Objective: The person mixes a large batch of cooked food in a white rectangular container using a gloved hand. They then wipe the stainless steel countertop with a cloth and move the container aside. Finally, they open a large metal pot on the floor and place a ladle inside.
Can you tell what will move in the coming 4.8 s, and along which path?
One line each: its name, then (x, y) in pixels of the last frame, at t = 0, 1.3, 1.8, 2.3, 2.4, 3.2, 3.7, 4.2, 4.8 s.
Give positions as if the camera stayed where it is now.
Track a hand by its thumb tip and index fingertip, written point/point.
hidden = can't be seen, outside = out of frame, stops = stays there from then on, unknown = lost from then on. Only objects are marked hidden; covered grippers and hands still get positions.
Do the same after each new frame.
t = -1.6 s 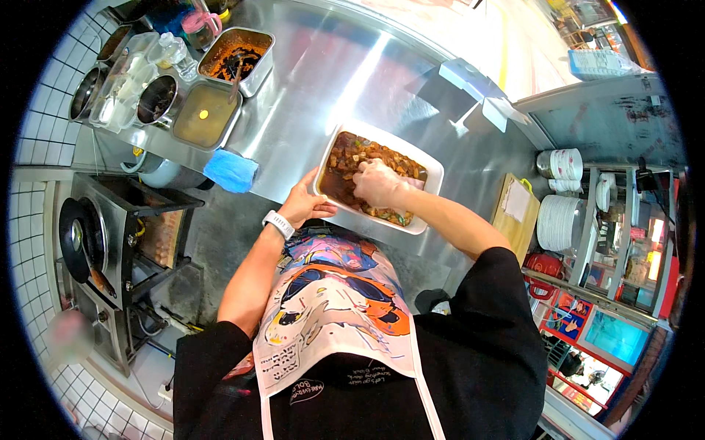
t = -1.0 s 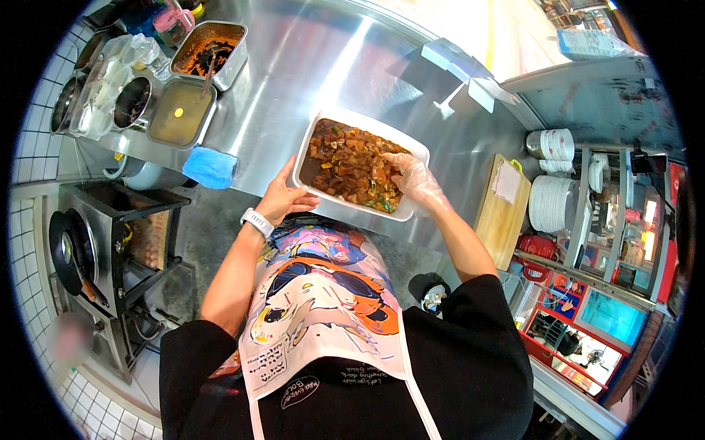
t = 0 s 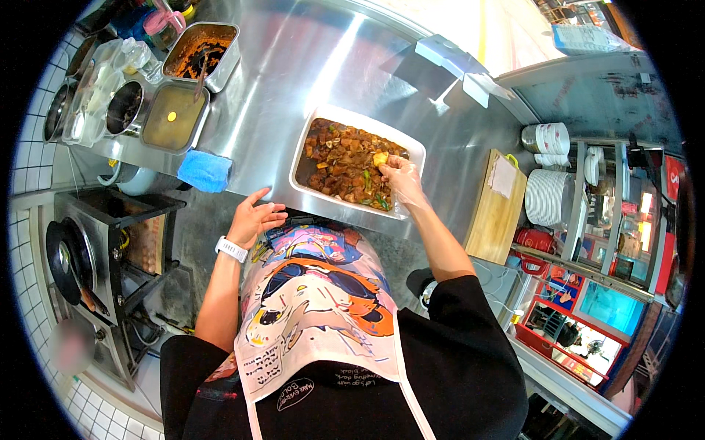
left hand: (272, 204)/(267, 189) (296, 188)/(289, 171) (299, 188)/(292, 166) stops
right hand: (379, 164)/(379, 163) (364, 171)/(364, 164) (365, 154)/(367, 142) (337, 181)/(325, 171) (346, 186)/(334, 176) (353, 176)/(361, 154) (355, 165)/(354, 142) (348, 167)/(341, 149) (379, 174)/(372, 161)

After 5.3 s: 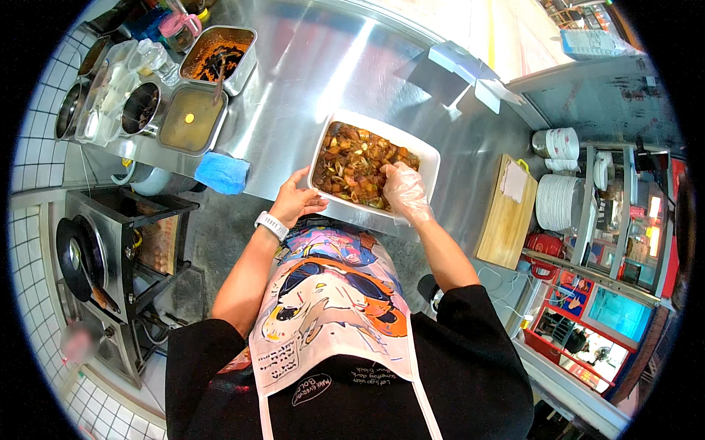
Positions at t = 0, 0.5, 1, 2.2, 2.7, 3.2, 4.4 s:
right hand: (387, 178)/(382, 171) (342, 162)/(343, 155) (408, 168)/(402, 155) (366, 169)/(361, 155) (399, 180)/(401, 174) (376, 178)/(369, 178) (366, 183)/(355, 178)

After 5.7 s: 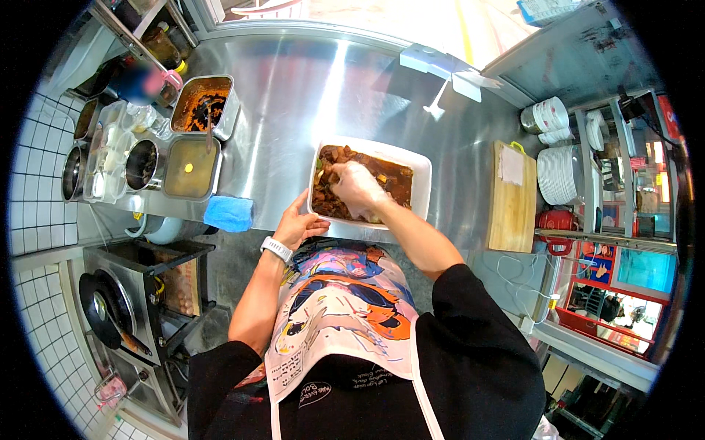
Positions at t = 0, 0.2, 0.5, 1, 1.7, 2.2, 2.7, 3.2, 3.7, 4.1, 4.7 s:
left hand: (316, 216)/(309, 191) (316, 216)/(309, 191) (314, 216)/(307, 191) (315, 216)/(307, 191) (315, 215)/(309, 191) (317, 216)/(306, 193) (327, 218)/(298, 202) (325, 217)/(297, 200) stops
right hand: (339, 185)/(334, 169) (349, 205)/(338, 195) (369, 211)/(358, 208) (395, 183)/(386, 167) (328, 186)/(328, 173) (388, 201)/(366, 197) (344, 212)/(327, 202) (394, 200)/(374, 201) (379, 196)/(352, 193) (348, 175)/(322, 169) (384, 195)/(364, 191)

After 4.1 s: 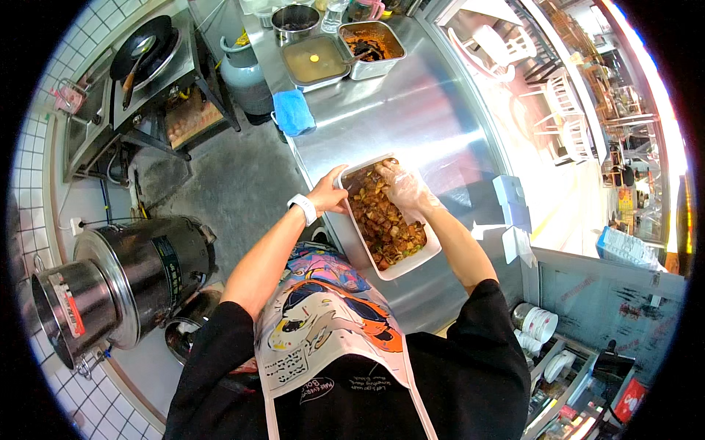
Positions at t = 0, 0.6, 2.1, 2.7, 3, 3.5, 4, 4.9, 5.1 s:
left hand: (345, 196)/(346, 167) (347, 194)/(345, 166) (346, 195)/(344, 166) (343, 192)/(342, 165) (364, 198)/(364, 172) (352, 194)/(350, 167) (347, 195)/(346, 168) (353, 203)/(333, 171) (352, 206)/(337, 171)
right hand: (388, 192)/(380, 169) (391, 233)/(383, 216) (384, 246)/(372, 228) (394, 208)/(378, 186) (381, 201)/(379, 185) (397, 236)/(391, 214) (388, 242)/(376, 224) (388, 225)/(387, 222) (390, 222)/(388, 219)

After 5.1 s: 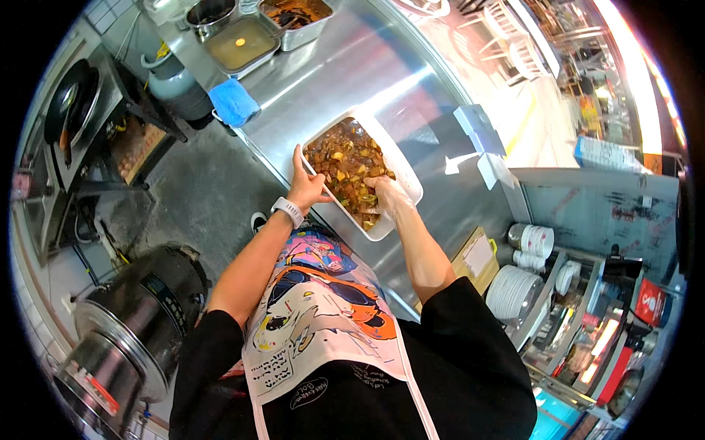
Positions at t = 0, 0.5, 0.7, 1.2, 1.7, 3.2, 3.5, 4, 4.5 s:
left hand: (322, 178)/(296, 148) (320, 181)/(298, 151) (320, 180)/(298, 150) (319, 181)/(296, 151) (319, 178)/(294, 150) (317, 184)/(293, 153) (318, 185)/(294, 153) (243, 220)/(225, 201) (233, 222)/(220, 206)
right hand: (365, 181)/(361, 179) (343, 181)/(345, 163) (365, 195)/(352, 178) (363, 215)/(351, 207) (359, 187)/(346, 173) (352, 194)/(354, 183) (350, 180)/(348, 163) (349, 201)/(354, 167) (349, 180)/(336, 153)

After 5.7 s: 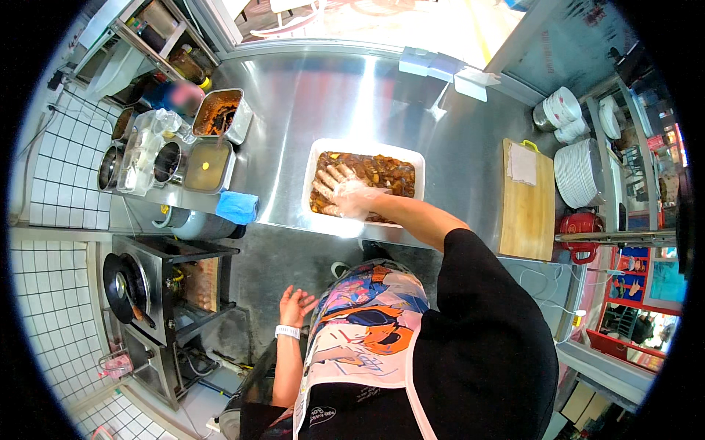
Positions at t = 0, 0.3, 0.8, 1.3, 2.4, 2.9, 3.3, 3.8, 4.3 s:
left hand: (299, 291)/(291, 285) (300, 290)/(294, 283) (303, 291)/(298, 285) (306, 290)/(301, 285) (305, 284)/(303, 278) (305, 285)/(303, 278) (305, 288)/(303, 283) (312, 300)/(309, 296) (321, 300)/(316, 296)
right hand: (327, 208)/(317, 182) (336, 207)/(317, 188) (338, 211)/(316, 200) (338, 211)/(314, 200) (366, 197)/(370, 161) (366, 184)/(397, 161) (374, 206)/(369, 171) (376, 221)/(344, 209) (394, 212)/(370, 215)

